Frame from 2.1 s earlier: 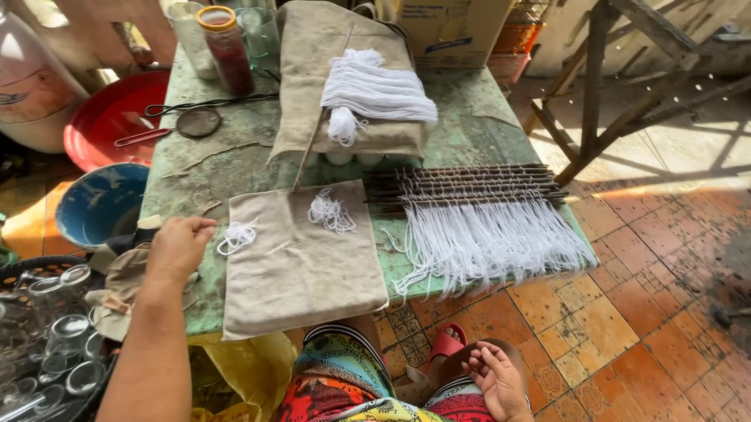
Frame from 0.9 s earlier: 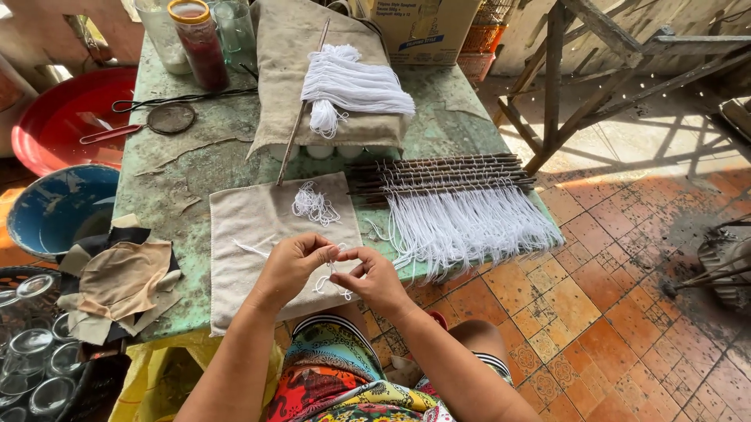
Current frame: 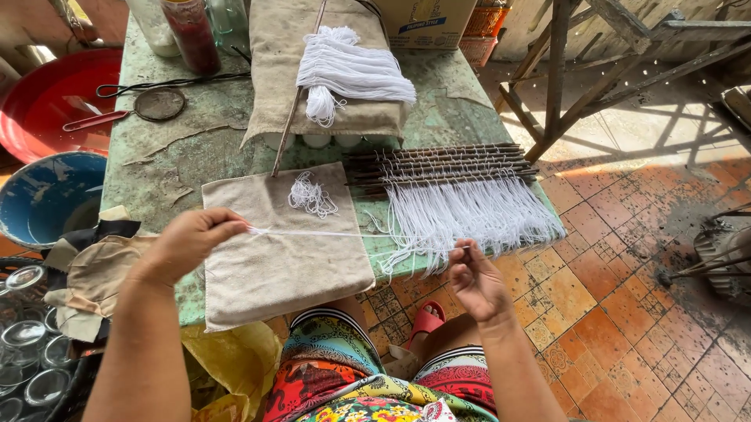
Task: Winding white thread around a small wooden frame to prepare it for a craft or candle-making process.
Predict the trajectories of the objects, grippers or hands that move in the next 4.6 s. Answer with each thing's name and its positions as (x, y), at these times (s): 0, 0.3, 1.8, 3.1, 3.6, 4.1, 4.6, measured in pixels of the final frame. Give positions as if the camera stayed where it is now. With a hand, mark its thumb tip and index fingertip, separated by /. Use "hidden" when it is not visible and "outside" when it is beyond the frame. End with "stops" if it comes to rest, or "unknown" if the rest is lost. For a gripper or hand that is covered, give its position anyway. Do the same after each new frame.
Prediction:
small bunch of white thread strands: (261, 232) (166, 169) (332, 275) (330, 272) (323, 272) (392, 278) (383, 278)
left hand: (241, 225)/(248, 231) (137, 163)/(146, 168) (326, 267)/(319, 269) (305, 262)/(295, 263) (315, 256)/(307, 257) (391, 279)/(389, 278) (385, 269)/(382, 266)
right hand: (472, 247)/(468, 244) (490, 261)/(487, 256) (393, 289)/(395, 290) (424, 277)/(420, 278) (410, 268)/(411, 273) (406, 274)/(404, 274) (392, 279)/(392, 278)

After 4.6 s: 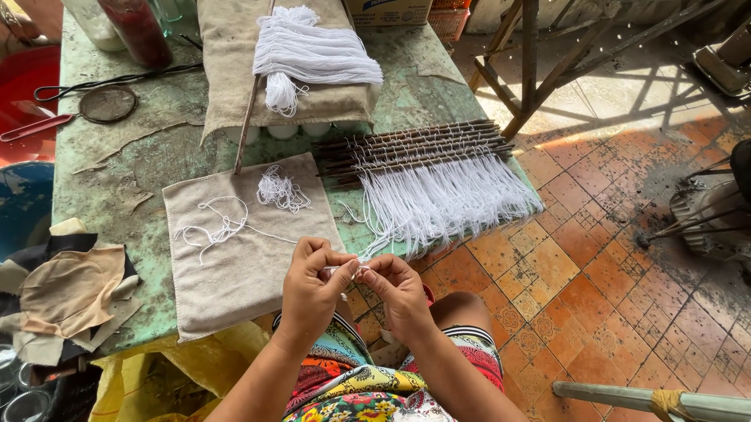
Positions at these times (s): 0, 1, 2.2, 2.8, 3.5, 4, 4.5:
small bunch of white thread strands: (358, 271) (379, 273) (342, 282) (46, 382) (237, 273) (278, 257) (275, 255)
left hand: (357, 263)/(354, 260) (364, 274)/(366, 269) (332, 272)/(323, 275) unknown
right hand: (367, 272)/(367, 270) (408, 262)/(406, 274) (354, 292)/(351, 246) outside/(164, 421) (341, 266)/(341, 271) (372, 252)/(370, 261) (386, 246)/(384, 255)

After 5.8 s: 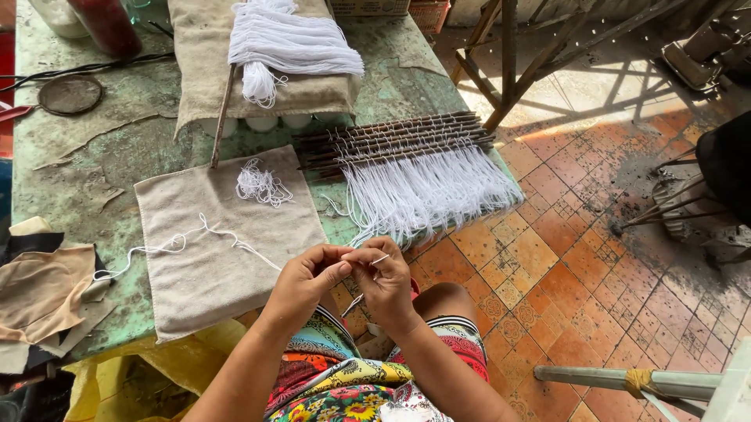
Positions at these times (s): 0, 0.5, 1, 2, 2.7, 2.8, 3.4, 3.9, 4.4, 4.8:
small bunch of white thread strands: (352, 264) (349, 287) (352, 262) (360, 275) (331, 269) (337, 266) (322, 248) (327, 262) (340, 248) (356, 276)
left hand: (351, 261)/(354, 253) (363, 276)/(363, 274) (349, 265)/(349, 264) (352, 267)/(355, 267) (295, 258)/(289, 261) (331, 274)/(324, 275) (213, 242)/(209, 243) (225, 274)/(219, 274) (235, 251)/(228, 249) (349, 263)/(354, 256)
right hand: (347, 260)/(345, 256) (346, 272)/(334, 275) (358, 253)/(356, 256) (369, 301)/(365, 298) (345, 279)/(344, 227) (319, 291)/(313, 244) (371, 239)/(366, 245) (373, 239)/(367, 245) (380, 241)/(379, 244) (353, 261)/(353, 259)

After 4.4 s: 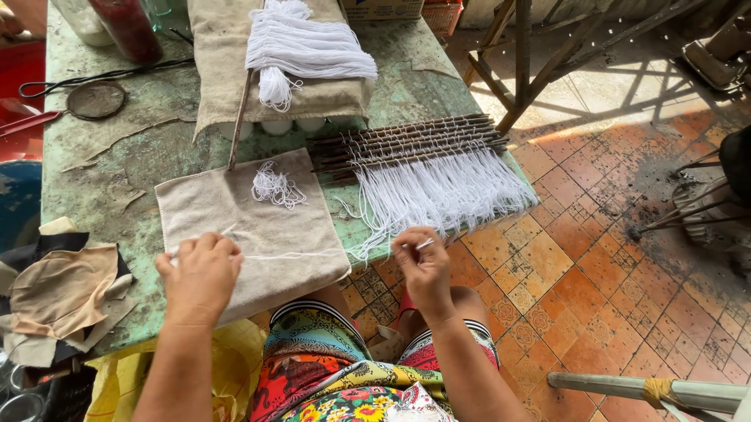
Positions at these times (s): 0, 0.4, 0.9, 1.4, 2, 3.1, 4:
small bunch of white thread strands: (352, 251) (369, 279) (359, 294) (374, 266) (392, 269) (398, 276) (379, 237)
tangled clump of white thread: (276, 186) (276, 186) (276, 186) (276, 186) (276, 186) (276, 186) (313, 212)
left hand: (250, 253)/(243, 251) (362, 266)/(366, 259) (371, 269)/(370, 265) (366, 271)/(365, 270) (371, 269)/(371, 264) (344, 289)/(341, 290) (305, 209)/(302, 215)
right hand: (392, 245)/(391, 248) (366, 265)/(366, 263) (358, 271)/(352, 267) (373, 260)/(370, 261) (410, 253)/(403, 267) (500, 229)/(453, 211) (346, 236)/(346, 217)

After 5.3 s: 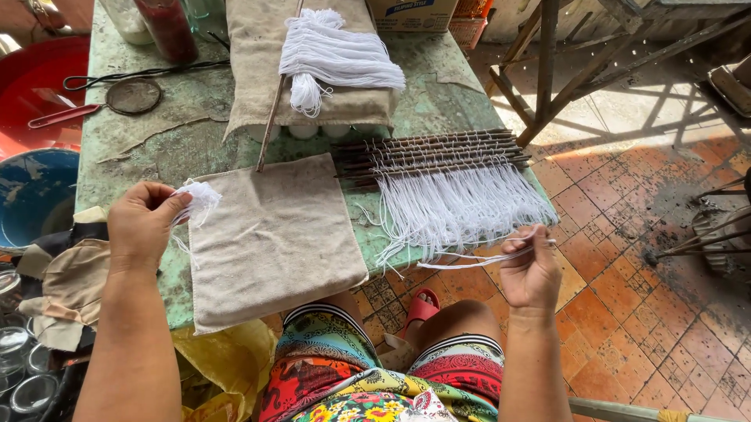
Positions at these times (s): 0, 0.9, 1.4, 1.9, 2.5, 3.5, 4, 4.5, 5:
small bunch of white thread strands: (487, 257) (389, 258) (400, 256) (407, 252) (402, 270) (360, 287) (347, 301) (358, 282) (367, 285)
tangled clump of white thread: (197, 202) (216, 217) stops
left hand: (189, 195)/(177, 197) (382, 274)/(383, 229) (242, 246)/(237, 246) (260, 249)/(256, 250) (253, 257)/(246, 260) (336, 277)/(335, 272) (333, 268)/(330, 262) (349, 273)/(350, 268) (349, 271)/(351, 268)
right hand: (540, 229)/(538, 231) (358, 273)/(359, 274) (391, 251)/(389, 256) (394, 246)/(391, 249) (415, 240)/(410, 240) (350, 273)/(346, 264) (365, 268)/(362, 262) (364, 259)/(367, 250) (371, 255)/(370, 264)

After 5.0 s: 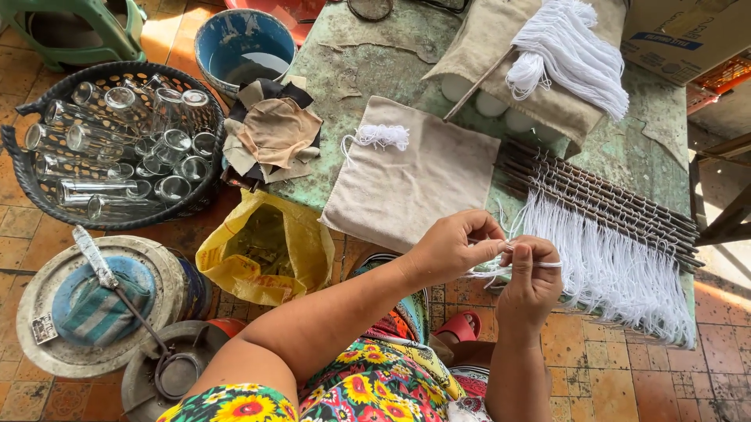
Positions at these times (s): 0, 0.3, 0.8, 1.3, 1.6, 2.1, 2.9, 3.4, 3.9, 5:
small bunch of white thread strands: (505, 267) (499, 265) (532, 290) (547, 251) (533, 221) (531, 230) (562, 334) (529, 296) (512, 305) (542, 301)
tangled clump of white thread: (380, 136) (380, 136) (380, 136) (444, 170) (473, 214) (466, 220) (396, 147) stops
left hand: (502, 245)/(502, 243) (515, 251)/(515, 249) (473, 233)/(475, 233) (443, 172)/(439, 171) (470, 213)/(461, 212) (459, 211)/(459, 215) (495, 228)/(508, 210) (474, 225)/(465, 243) (422, 185)/(421, 183) (411, 199)/(404, 194)
right hand: (525, 244)/(515, 251) (556, 259)/(535, 271) (605, 279)/(625, 258) (517, 240)/(515, 223) (501, 208)/(503, 195) (487, 227)/(499, 209) (488, 278)/(479, 272) (522, 253)/(511, 255) (523, 266)/(515, 266) (572, 276)/(560, 280)

